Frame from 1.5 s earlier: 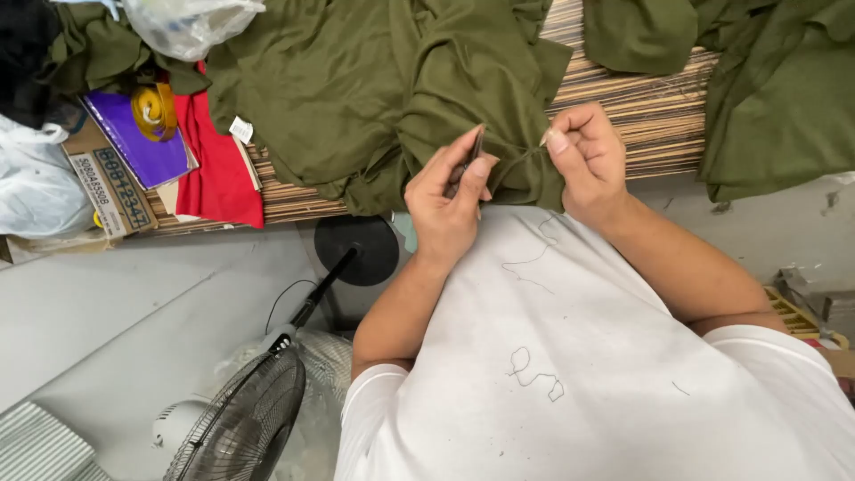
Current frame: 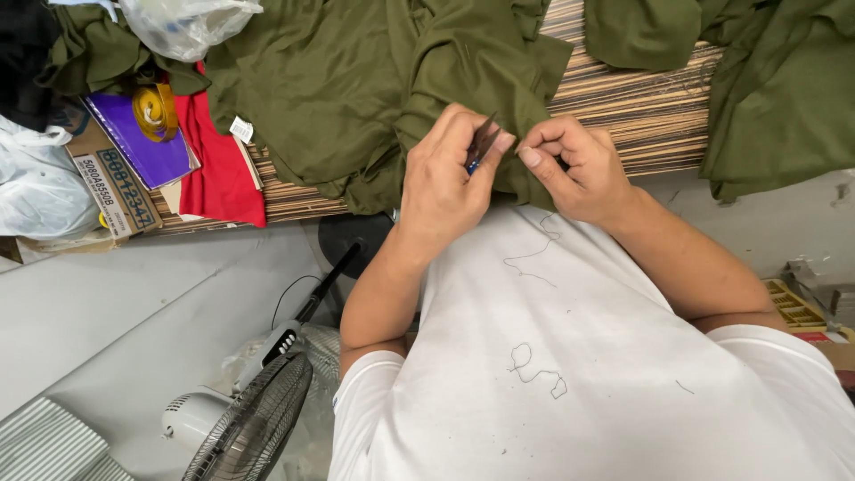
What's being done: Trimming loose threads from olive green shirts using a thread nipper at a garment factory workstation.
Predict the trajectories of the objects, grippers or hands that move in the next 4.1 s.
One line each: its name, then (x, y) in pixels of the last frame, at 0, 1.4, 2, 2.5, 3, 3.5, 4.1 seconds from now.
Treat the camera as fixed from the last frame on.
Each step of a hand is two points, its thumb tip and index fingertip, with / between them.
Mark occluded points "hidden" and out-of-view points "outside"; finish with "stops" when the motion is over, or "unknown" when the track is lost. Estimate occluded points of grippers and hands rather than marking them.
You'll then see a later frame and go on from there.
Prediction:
thread nipper with blue handle: (480, 144) (399, 246) (487, 202) (504, 222) (492, 264) (463, 255) (432, 231)
olive green shirt: (401, 94) (435, 64) (397, 91) (402, 87) (398, 90) (406, 85) (405, 89)
left hand: (505, 133)/(495, 137) (429, 222)/(436, 227) (466, 201)/(471, 202) (480, 223)/(492, 213) (464, 238)/(495, 238) (450, 226)/(480, 226) (463, 217)/(477, 247)
right hand: (529, 148)/(529, 147) (548, 174)/(537, 176) (542, 199)/(528, 198) (539, 221)/(541, 214) (545, 230)/(548, 231) (540, 217)/(546, 218) (516, 226)/(516, 227)

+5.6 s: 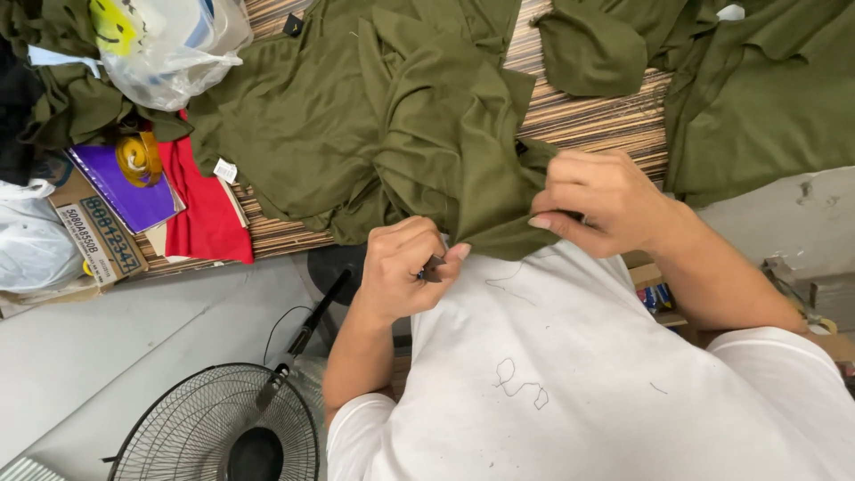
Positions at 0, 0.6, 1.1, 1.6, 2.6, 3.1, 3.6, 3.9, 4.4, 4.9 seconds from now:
thread nipper with blue handle: (427, 270) (439, 269) (388, 246) (373, 234) (425, 242) (444, 228) (474, 237) (458, 219) (476, 237) (461, 221)
olive green shirt: (387, 134) (380, 126) (409, 99) (401, 115) (351, 143) (354, 136) (365, 135) (365, 132) (355, 134) (353, 143)
left hand: (465, 246)/(435, 272) (479, 249)/(440, 271) (418, 238)/(425, 259) (394, 212)/(408, 250) (454, 214)/(458, 254) (462, 211)/(455, 214) (466, 251)/(450, 244) (443, 235)/(434, 225) (459, 240)/(455, 230) (448, 229)/(436, 220)
right hand: (533, 215)/(534, 216) (490, 251)/(494, 256) (493, 205)/(482, 214) (515, 209)/(512, 210) (482, 227)/(476, 222) (492, 230)/(501, 229) (529, 204)/(531, 200) (527, 202)/(530, 180) (494, 221)/(492, 214) (507, 203)/(510, 200)

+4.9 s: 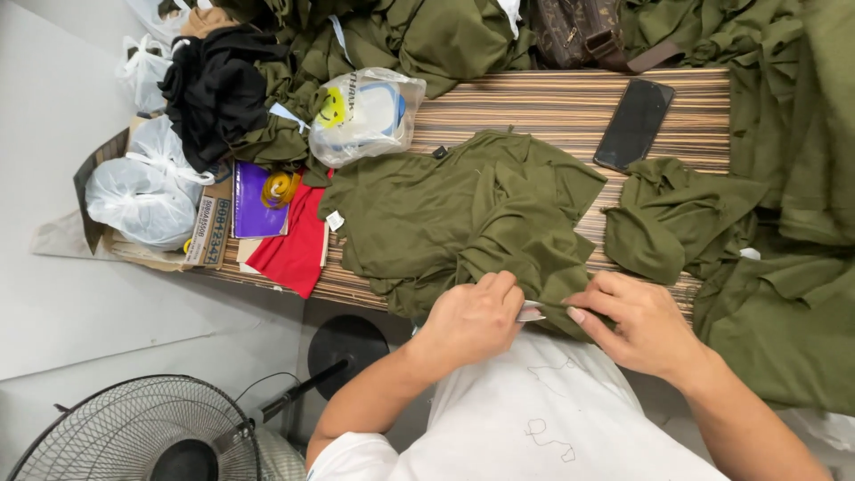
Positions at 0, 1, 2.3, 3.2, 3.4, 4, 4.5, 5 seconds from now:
thread nipper with blue handle: (528, 313) (501, 301) (466, 272) (548, 326) (543, 333) (512, 329) (508, 317) (475, 296)
left hand: (515, 316)/(508, 305) (532, 294)/(513, 313) (490, 261)/(489, 292) (548, 337)/(528, 334) (554, 352)/(528, 348) (530, 353)/(506, 351) (522, 332)/(501, 337) (506, 283)/(494, 299)
right hand: (574, 308)/(574, 310) (552, 327)/(549, 319) (616, 300)/(589, 292) (605, 271)/(580, 241) (573, 272)/(587, 242) (561, 292)/(554, 286) (610, 289)/(607, 273) (547, 322)/(550, 315)

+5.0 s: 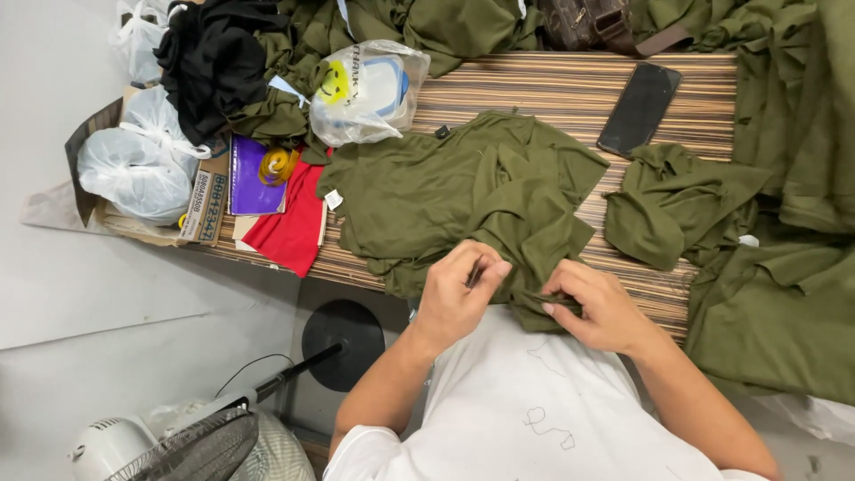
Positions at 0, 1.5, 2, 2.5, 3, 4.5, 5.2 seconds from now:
thread nipper with blue handle: (474, 275) (459, 240) (470, 242) (477, 257) (499, 264) (505, 256) (497, 267)
olive green shirt: (474, 211) (474, 208) (480, 209) (474, 209) (472, 214) (456, 221) (462, 216)
left hand: (505, 263)/(493, 279) (471, 219)/(488, 234) (472, 212)/(484, 237) (490, 243)/(503, 268) (516, 247)/(529, 272) (521, 250)/(531, 272) (495, 234)/(513, 256)
right hand: (544, 304)/(548, 298) (536, 276)/(534, 283) (595, 261)/(584, 265) (617, 252)/(593, 231) (577, 284)/(563, 255) (562, 283)/(560, 275) (571, 277)/(576, 284)

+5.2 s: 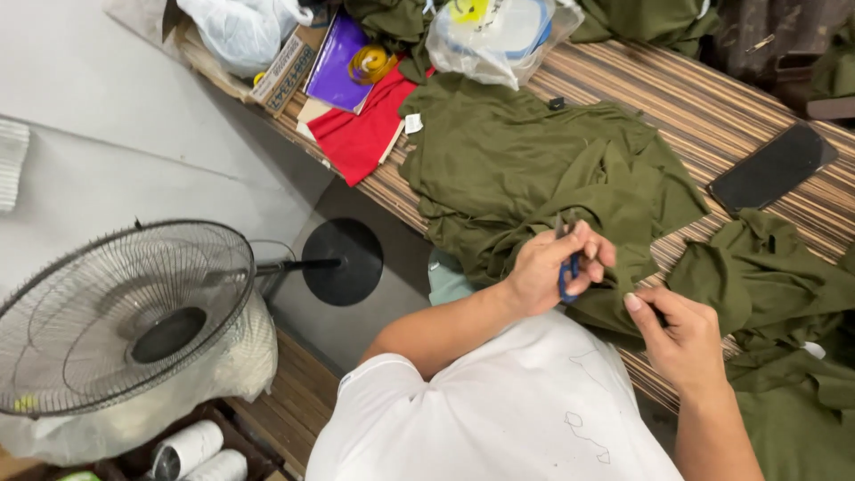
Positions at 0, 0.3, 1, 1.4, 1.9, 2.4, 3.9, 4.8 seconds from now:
thread nipper with blue handle: (568, 257) (568, 251) (544, 245) (505, 231) (563, 255) (545, 233) (604, 221) (547, 205)
olive green shirt: (554, 191) (550, 192) (543, 191) (546, 190) (535, 188) (541, 191) (571, 181) (573, 183)
left hand: (583, 224)/(590, 253) (590, 224)/(579, 256) (565, 243)/(560, 274) (525, 214)/(522, 244) (588, 251)/(579, 285) (567, 230)/(563, 264) (620, 215)/(606, 214) (552, 170)/(561, 195)
right hand: (634, 299)/(633, 307) (635, 299)/(633, 293) (732, 311)/(718, 268) (712, 313)/(687, 294) (599, 291)/(596, 294) (660, 298)/(663, 307) (627, 268)/(624, 268) (694, 296)/(689, 255)

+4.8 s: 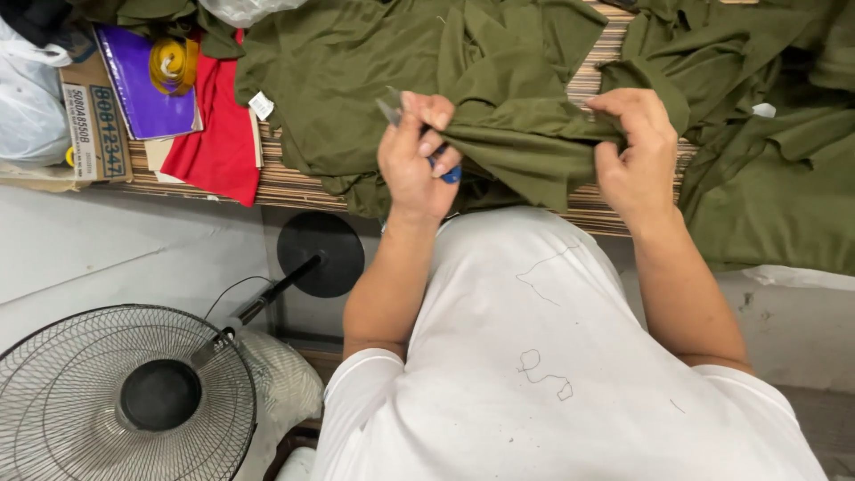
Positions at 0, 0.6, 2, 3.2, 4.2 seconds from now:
thread nipper with blue handle: (421, 138) (429, 141) (456, 157) (381, 155) (401, 136)
olive green shirt: (434, 96) (427, 101) (426, 103) (427, 102) (416, 98)
left hand: (404, 97)/(428, 119) (448, 121)/(458, 151) (457, 114)/(472, 145) (363, 116)/(383, 142) (400, 98)/(420, 123)
right hand: (616, 141)/(589, 104) (608, 145)/(577, 138) (554, 157)/(554, 167) (567, 203)/(550, 157) (501, 151)/(484, 140)

